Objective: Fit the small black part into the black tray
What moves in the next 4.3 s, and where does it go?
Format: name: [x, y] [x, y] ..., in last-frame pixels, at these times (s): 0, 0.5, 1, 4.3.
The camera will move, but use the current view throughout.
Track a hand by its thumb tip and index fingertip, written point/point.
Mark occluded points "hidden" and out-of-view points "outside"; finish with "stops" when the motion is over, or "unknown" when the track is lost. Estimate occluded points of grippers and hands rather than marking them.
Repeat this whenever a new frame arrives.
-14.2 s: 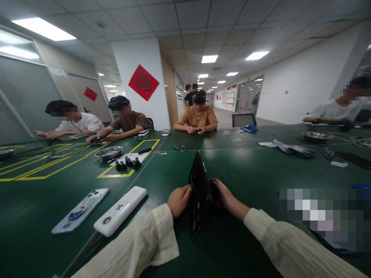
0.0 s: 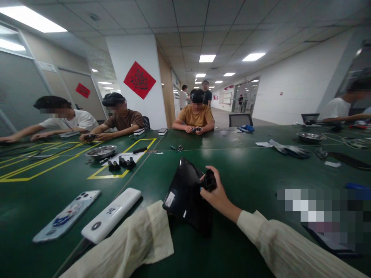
glossy black tray: [188, 196] [185, 199] [186, 205] [191, 202]
small black part: [209, 181] [202, 182] [196, 184] [193, 180]
right hand: [202, 191]/[207, 169] [197, 192]/[198, 171] [194, 196]/[191, 174] [193, 189]/[189, 169]

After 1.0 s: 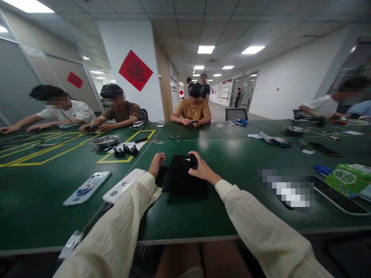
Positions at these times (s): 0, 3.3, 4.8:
glossy black tray: [184, 178] [188, 177] [207, 160]
small black part: [192, 162] [190, 161] [207, 150]
left hand: [160, 154]/[163, 155] [167, 139]/[170, 141] [161, 158]/[163, 162]
right hand: [191, 171]/[189, 155] [190, 167]/[187, 152] [193, 178]/[191, 168]

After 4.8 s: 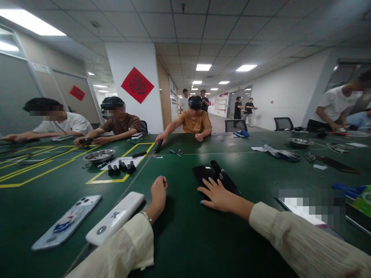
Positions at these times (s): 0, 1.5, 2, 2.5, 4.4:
glossy black tray: [216, 181] [270, 173] [269, 173] [272, 174] hidden
small black part: [216, 168] hidden [277, 157] [257, 149] [175, 199]
right hand: [202, 205]/[198, 190] [267, 161]/[266, 155] [275, 162]/[273, 160] [259, 154]/[255, 150] unknown

